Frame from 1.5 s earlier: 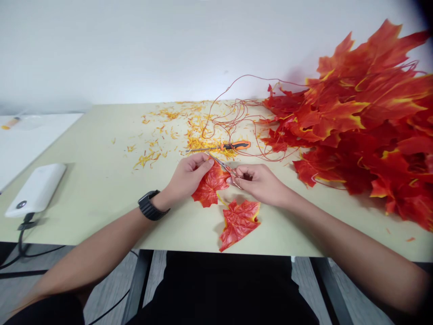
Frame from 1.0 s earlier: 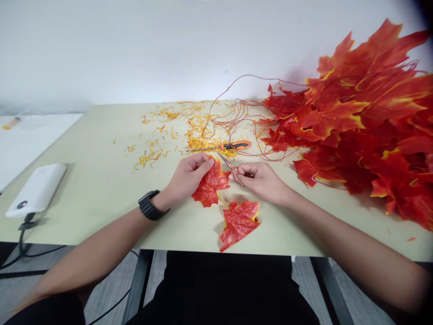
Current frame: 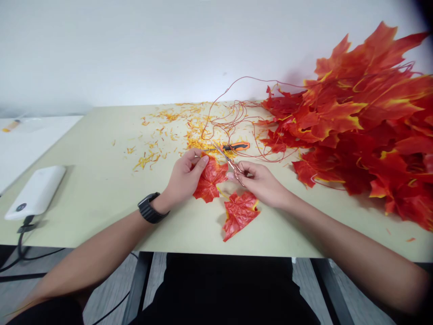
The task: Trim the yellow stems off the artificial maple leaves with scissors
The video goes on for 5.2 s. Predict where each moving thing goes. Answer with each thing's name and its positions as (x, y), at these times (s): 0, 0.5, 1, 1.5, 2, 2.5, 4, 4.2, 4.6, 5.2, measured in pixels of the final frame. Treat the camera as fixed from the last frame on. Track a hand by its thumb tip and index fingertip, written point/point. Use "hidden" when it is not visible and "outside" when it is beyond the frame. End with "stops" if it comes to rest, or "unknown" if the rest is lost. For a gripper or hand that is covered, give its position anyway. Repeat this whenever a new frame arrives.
small metal scissors: (231, 163) (226, 168) (227, 168) (232, 165) (238, 159) (236, 160) (258, 140) (257, 142) (247, 148) (231, 167)
red two-leaf artificial maple sprig: (227, 197) (226, 196) (227, 197) (227, 197) (231, 200) (232, 203) (206, 175) (208, 177) (210, 188) (208, 195)
left hand: (212, 156)/(205, 163) (212, 155)/(205, 162) (214, 157)/(205, 163) (214, 157)/(205, 162) (214, 158)/(210, 166) (223, 182)/(228, 163) (198, 144)/(193, 148) (201, 146)/(194, 156) (211, 152)/(205, 160) (215, 150)/(207, 161)
right hand: (223, 178)/(246, 180) (227, 182)/(244, 183) (226, 181)/(244, 183) (225, 175)/(247, 181) (228, 175)/(246, 177) (228, 178)/(246, 178) (248, 150)/(249, 157) (248, 147)/(251, 159) (238, 160)/(256, 171) (224, 172)/(244, 178)

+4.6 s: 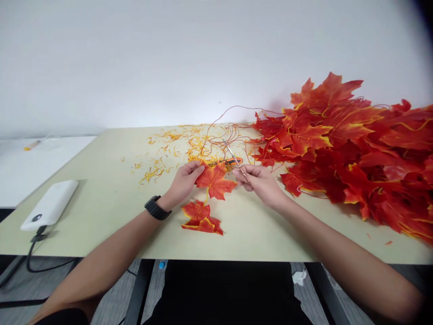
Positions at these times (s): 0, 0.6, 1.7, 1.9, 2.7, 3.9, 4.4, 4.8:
small metal scissors: (237, 162) (226, 179) (223, 181) (224, 180) (224, 180) (237, 168) (238, 163) (238, 163)
red two-leaf artificial maple sprig: (208, 198) (206, 203) (205, 207) (205, 206) (205, 207) (214, 206) (220, 207) (221, 207)
left hand: (208, 166)/(204, 173) (211, 164)/(205, 174) (212, 166)/(205, 178) (213, 166)/(205, 178) (212, 166)/(205, 177) (218, 176)/(213, 174) (214, 172)/(211, 174) (214, 177)/(210, 174)
right hand: (229, 172)/(246, 182) (220, 183)/(237, 189) (216, 187)/(236, 191) (217, 187)/(237, 190) (219, 185)/(236, 191) (226, 182)/(241, 179) (229, 177)/(244, 178) (230, 178)/(245, 178)

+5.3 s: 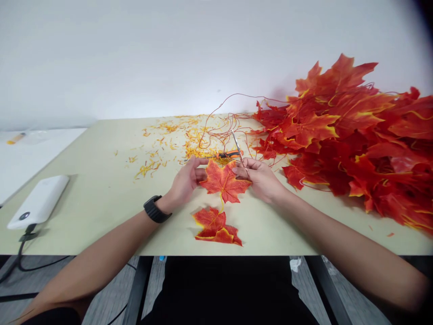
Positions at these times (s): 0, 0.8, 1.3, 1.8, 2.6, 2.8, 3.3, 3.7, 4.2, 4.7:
small metal scissors: (240, 155) (227, 161) (238, 156) (242, 151) (225, 174) (224, 175) stops
red two-leaf artificial maple sprig: (222, 202) (250, 211) (243, 194) (201, 205) (198, 209) stops
left hand: (202, 157)/(210, 166) (230, 184)/(231, 172) (216, 167)/(210, 173) (208, 163)/(199, 172) (211, 167)/(205, 178) stops
right hand: (230, 171)/(246, 171) (223, 182)/(235, 178) (231, 165)/(240, 171) (237, 156)/(243, 170) (222, 185)/(241, 185) (222, 185)/(240, 185) (221, 185)/(239, 188) stops

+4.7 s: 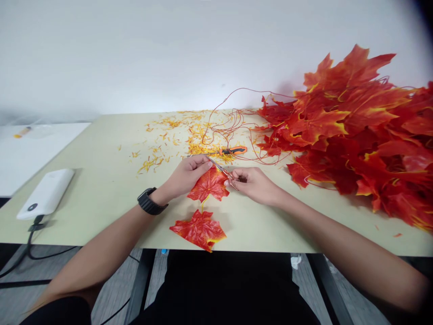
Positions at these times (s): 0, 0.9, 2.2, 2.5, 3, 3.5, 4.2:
small metal scissors: (225, 172) (225, 173) (240, 158) (241, 157) (243, 153) (247, 148) hidden
red two-leaf artificial maple sprig: (202, 206) (203, 206) (214, 201) (218, 201) (223, 199) (215, 169) (218, 178)
left hand: (216, 163)/(209, 174) (216, 164)/(212, 174) (215, 160)/(209, 170) (215, 162)/(208, 172) (221, 175)/(213, 179) (198, 152)/(193, 156) (206, 160)/(194, 141)
right hand: (224, 181)/(241, 185) (225, 182)/(241, 186) (230, 177)/(242, 173) (230, 174)/(246, 172) (232, 169)/(245, 169) (242, 156)/(243, 162) unknown

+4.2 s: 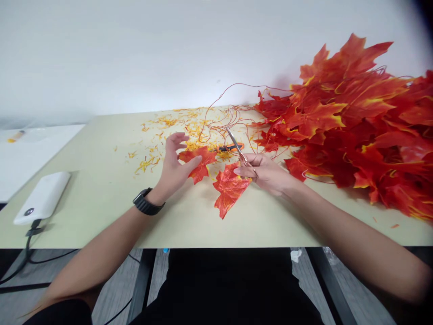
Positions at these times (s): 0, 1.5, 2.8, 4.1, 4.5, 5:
small metal scissors: hidden (242, 152) (243, 151) (227, 164) (224, 167) (223, 168)
red two-leaf artificial maple sprig: (215, 176) (219, 178) (208, 193) (202, 195) (199, 196) (196, 197)
left hand: (202, 158)/(190, 140) (220, 177)/(212, 177) (221, 179)/(216, 179) (212, 159)/(207, 163) (209, 157)/(205, 163) (212, 161)/(209, 164)

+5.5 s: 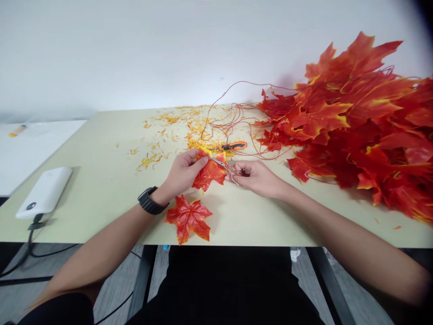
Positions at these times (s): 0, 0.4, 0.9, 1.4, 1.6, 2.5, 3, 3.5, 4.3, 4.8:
left hand: (213, 158)/(209, 162) (212, 158)/(208, 162) (214, 158)/(208, 162) (213, 157)/(207, 163) (214, 158)/(209, 162) (214, 156)/(209, 163) (215, 157)/(211, 163) (214, 159)/(212, 166) (218, 163)/(210, 171) (218, 164)/(209, 174)

